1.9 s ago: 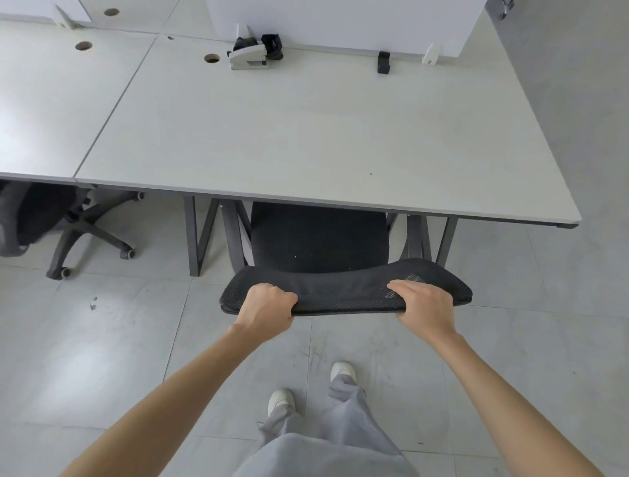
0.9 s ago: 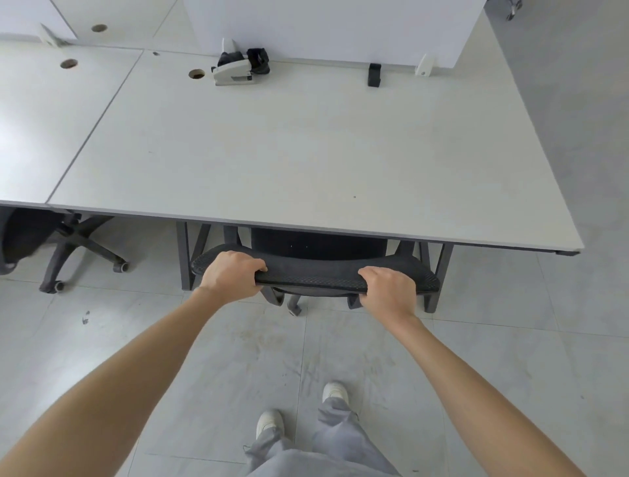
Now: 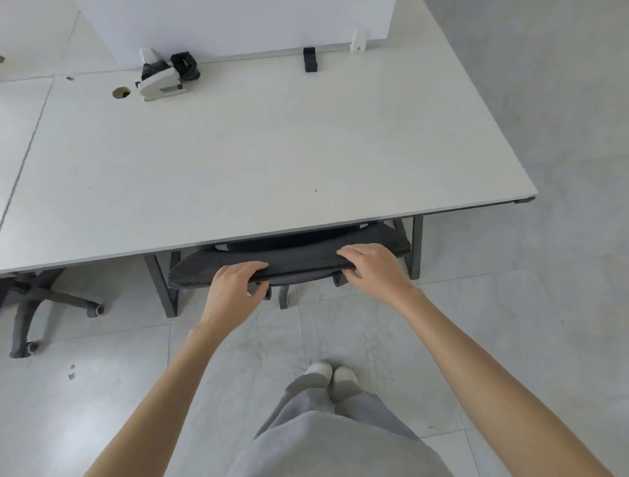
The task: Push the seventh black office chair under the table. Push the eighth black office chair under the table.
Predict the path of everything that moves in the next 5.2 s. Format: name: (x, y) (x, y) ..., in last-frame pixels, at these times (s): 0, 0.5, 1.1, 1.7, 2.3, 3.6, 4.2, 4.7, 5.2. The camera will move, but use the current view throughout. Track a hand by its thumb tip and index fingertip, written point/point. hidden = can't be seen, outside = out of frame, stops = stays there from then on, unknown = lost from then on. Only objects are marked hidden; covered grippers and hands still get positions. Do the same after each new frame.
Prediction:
black mesh office chair: (290, 261) (248, 270) (248, 270) (248, 270) (248, 270) hidden hidden hidden hidden
left hand: (261, 282)/(264, 265) (399, 319)/(416, 318) (598, 247)/(612, 246) outside (595, 12)/(604, 3) outside outside outside outside
right hand: (349, 272)/(343, 257) (478, 392)/(477, 372) outside outside outside outside outside outside outside

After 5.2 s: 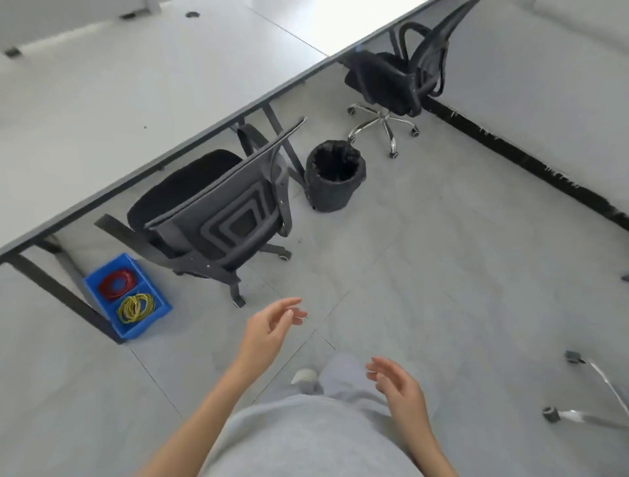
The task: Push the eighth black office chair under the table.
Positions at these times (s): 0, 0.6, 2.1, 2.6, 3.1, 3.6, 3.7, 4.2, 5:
black mesh office chair: (214, 211) (214, 211) (230, 208) (230, 226) (221, 212) (233, 216) (231, 217) (229, 202) (267, 164)
left hand: (289, 312)/(301, 303) (239, 194)/(230, 179) (209, 186)/(205, 187) (197, 232)/(193, 217) (144, 201)/(146, 188) (189, 196)/(191, 197) (188, 198)/(185, 191) (187, 174)/(179, 163) (232, 138)/(234, 131)
right hand: (378, 379)/(369, 365) (313, 148)/(299, 141) (278, 139)/(265, 137) (294, 180)/(281, 172) (250, 170)/(234, 157) (274, 137)/(258, 137) (273, 139)/(254, 135) (259, 121)/(247, 111) (293, 122)/(288, 116)

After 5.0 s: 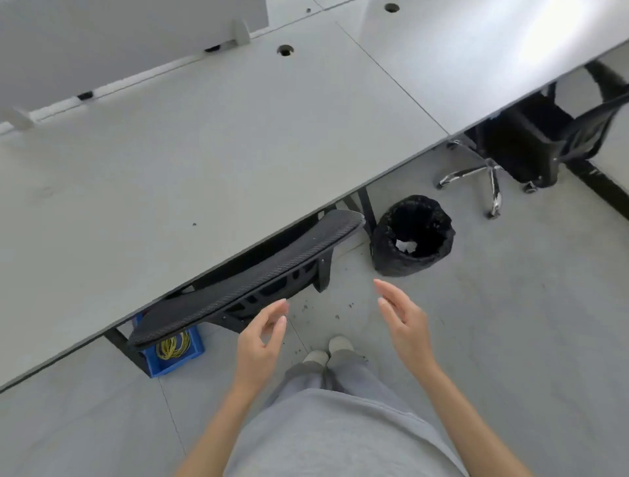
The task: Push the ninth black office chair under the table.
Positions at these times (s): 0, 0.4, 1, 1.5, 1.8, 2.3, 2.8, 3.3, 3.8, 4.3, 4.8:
black office chair with chrome base: (545, 133) (545, 133) (545, 133) (545, 133) (545, 133) (545, 133) (550, 122) (546, 128) (535, 123) (551, 151) (553, 146)
left hand: (284, 318)/(289, 303) (393, 330)/(406, 328) (602, 298)/(617, 299) outside outside outside outside outside outside outside outside
right hand: (377, 300)/(371, 282) (463, 437)/(464, 417) outside outside outside outside outside outside outside outside outside

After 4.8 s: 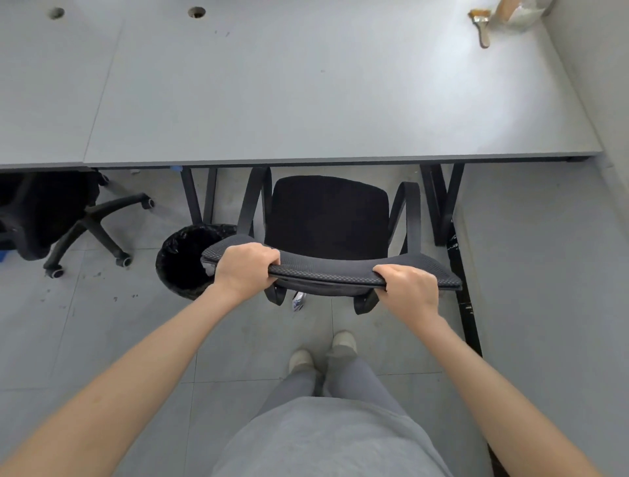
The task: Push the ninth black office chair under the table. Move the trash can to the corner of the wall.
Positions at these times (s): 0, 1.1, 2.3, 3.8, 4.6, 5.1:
black office chair with chrome base: (329, 246) (345, 229) (346, 214) (356, 200) stops
trash can with black liner: (193, 260) (193, 260) (193, 260) (193, 260) (193, 260) (194, 277)
left hand: (268, 276)/(269, 273) (313, 230)/(310, 229) (308, 181)/(313, 171) (102, 282)/(113, 278) (166, 260)/(166, 248) (162, 269)/(162, 263)
right hand: (381, 293)/(381, 283) (415, 212)/(408, 207) (388, 175)/(380, 163) (178, 299)/(182, 295) (215, 274)/(228, 271) (221, 304)/(228, 298)

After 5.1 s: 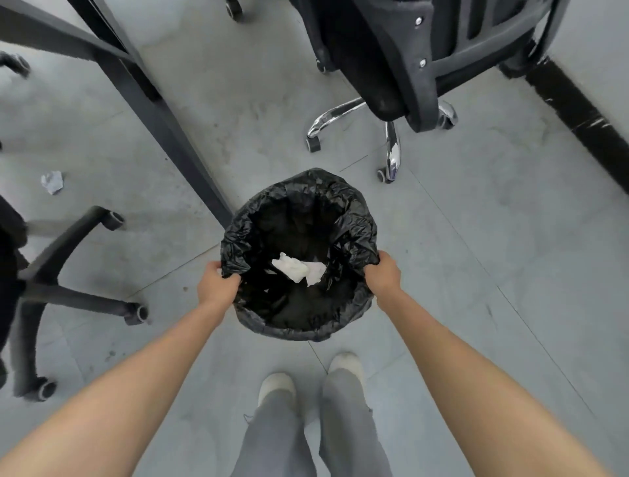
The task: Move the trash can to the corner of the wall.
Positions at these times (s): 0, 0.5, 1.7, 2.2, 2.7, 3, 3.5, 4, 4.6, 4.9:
trash can with black liner: (300, 256) (583, 349) hidden outside outside outside outside outside outside outside
left hand: (237, 275)/(227, 267) (415, 318)/(387, 304) unknown
right hand: (373, 269)/(369, 256) outside unknown

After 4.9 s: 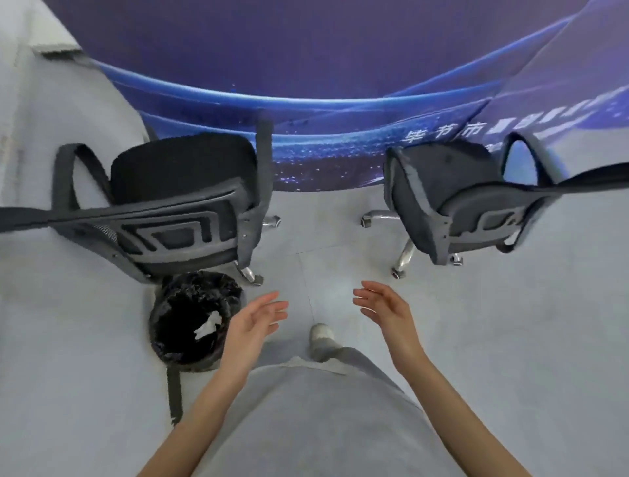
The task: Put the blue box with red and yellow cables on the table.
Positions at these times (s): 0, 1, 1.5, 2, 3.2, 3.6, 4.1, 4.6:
left hand: (274, 306)/(284, 295) (626, 381)/outside outside outside outside outside outside outside
right hand: (371, 295)/(359, 286) outside outside outside outside outside outside outside

